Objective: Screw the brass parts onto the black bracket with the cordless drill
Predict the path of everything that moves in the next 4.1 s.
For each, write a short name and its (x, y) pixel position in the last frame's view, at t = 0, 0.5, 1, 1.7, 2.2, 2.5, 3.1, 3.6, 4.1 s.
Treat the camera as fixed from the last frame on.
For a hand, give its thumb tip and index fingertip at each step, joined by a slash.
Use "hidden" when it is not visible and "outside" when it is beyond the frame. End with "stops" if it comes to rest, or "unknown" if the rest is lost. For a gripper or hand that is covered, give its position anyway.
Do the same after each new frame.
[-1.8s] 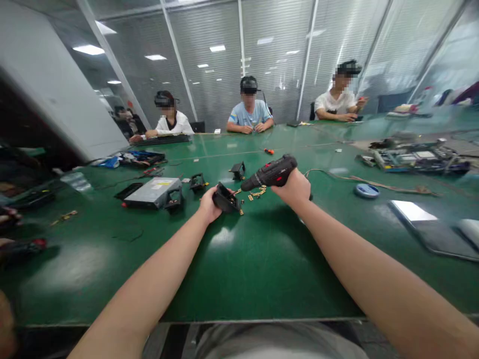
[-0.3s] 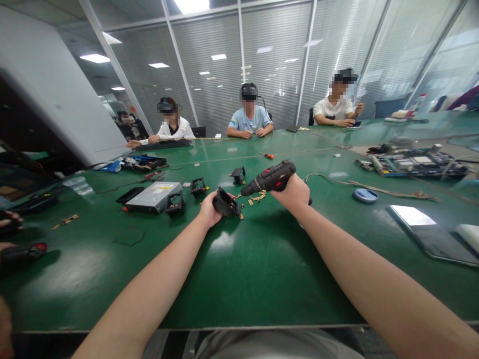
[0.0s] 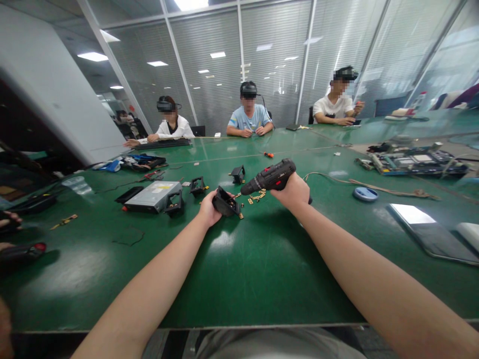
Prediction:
left hand: (218, 190)/(228, 192) (218, 190)/(228, 192) (218, 190)/(228, 192) (218, 190)/(228, 193) (218, 190)/(228, 193) (218, 190)/(228, 193) (218, 190)/(228, 193) (218, 189)/(228, 193) (206, 184)/(210, 191)

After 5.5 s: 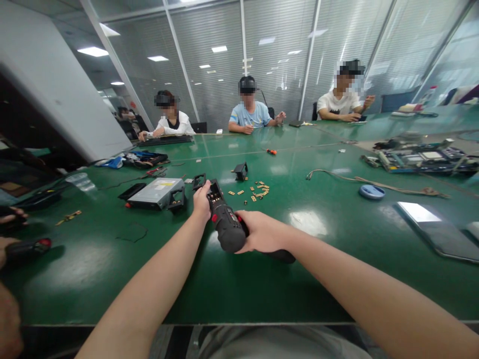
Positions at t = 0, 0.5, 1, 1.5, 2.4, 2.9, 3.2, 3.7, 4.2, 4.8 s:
black and red cordless drill: (234, 232) (249, 218) (250, 217) (261, 208) (252, 214) (253, 213) (253, 213) (251, 213) (265, 201) (284, 203)
black bracket with brass terminals: (215, 194) (214, 196) (213, 196) (217, 198) (215, 198) (214, 198) (213, 197) (212, 196) (219, 195) (230, 198)
left hand: (210, 180)/(214, 186) (209, 181)/(212, 184) (205, 179)/(214, 186) (210, 181)/(215, 184) (208, 181)/(214, 185) (207, 180)/(214, 186) (206, 180)/(214, 186) (204, 180)/(214, 188) (213, 182)/(216, 184) (225, 185)/(225, 186)
right hand: (235, 254)/(232, 231) (227, 232)/(232, 222) (234, 233)/(237, 225) (253, 228)/(253, 219) (237, 231)/(237, 217) (238, 230)/(237, 219) (239, 229)/(239, 218) (236, 232)/(239, 220) (258, 220)/(255, 212) (276, 223)/(269, 215)

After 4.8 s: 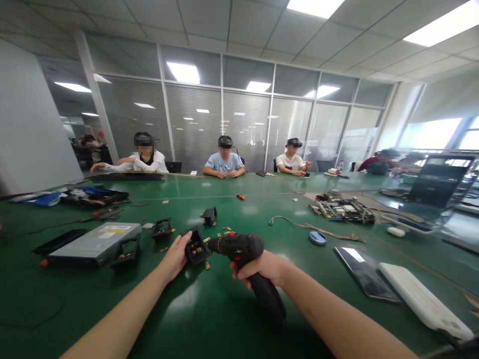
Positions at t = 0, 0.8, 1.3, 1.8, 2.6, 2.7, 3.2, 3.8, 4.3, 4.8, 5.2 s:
black and red cordless drill: (249, 255) (244, 274) (243, 276) stops
left hand: (193, 234)/(193, 234) (195, 246)/(194, 236) stops
right hand: (240, 279)/(235, 269) (229, 297)/(231, 282) (228, 298)/(230, 281) (228, 300)/(230, 284) (228, 301)/(230, 286) (228, 301)/(230, 286) (228, 300)/(228, 280) (228, 299)/(230, 284) stops

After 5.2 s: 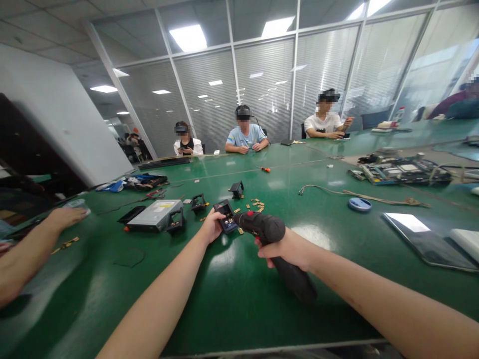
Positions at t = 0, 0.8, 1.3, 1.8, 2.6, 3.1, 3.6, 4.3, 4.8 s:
left hand: (225, 217)/(224, 207) (225, 212)/(224, 207) (226, 211)/(224, 205) (226, 211)/(225, 205) (225, 210)/(224, 206) (226, 210)/(225, 206) (225, 210)/(224, 207) (222, 204)/(228, 205) (222, 204)/(229, 205)

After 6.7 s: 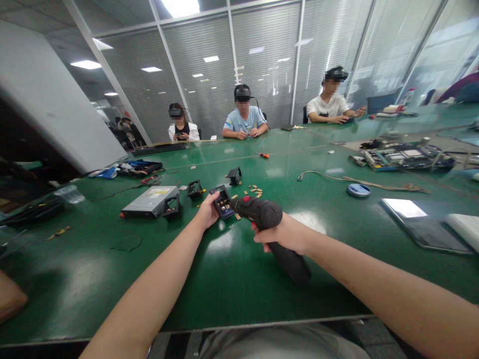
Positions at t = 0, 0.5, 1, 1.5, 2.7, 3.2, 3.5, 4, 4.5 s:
left hand: (221, 193)/(223, 192) (221, 192)/(223, 192) (221, 192)/(223, 192) (221, 192)/(223, 192) (223, 196)/(221, 193) (225, 200)/(221, 193) (224, 203)/(221, 193) (223, 198)/(222, 192) (222, 198)/(221, 193)

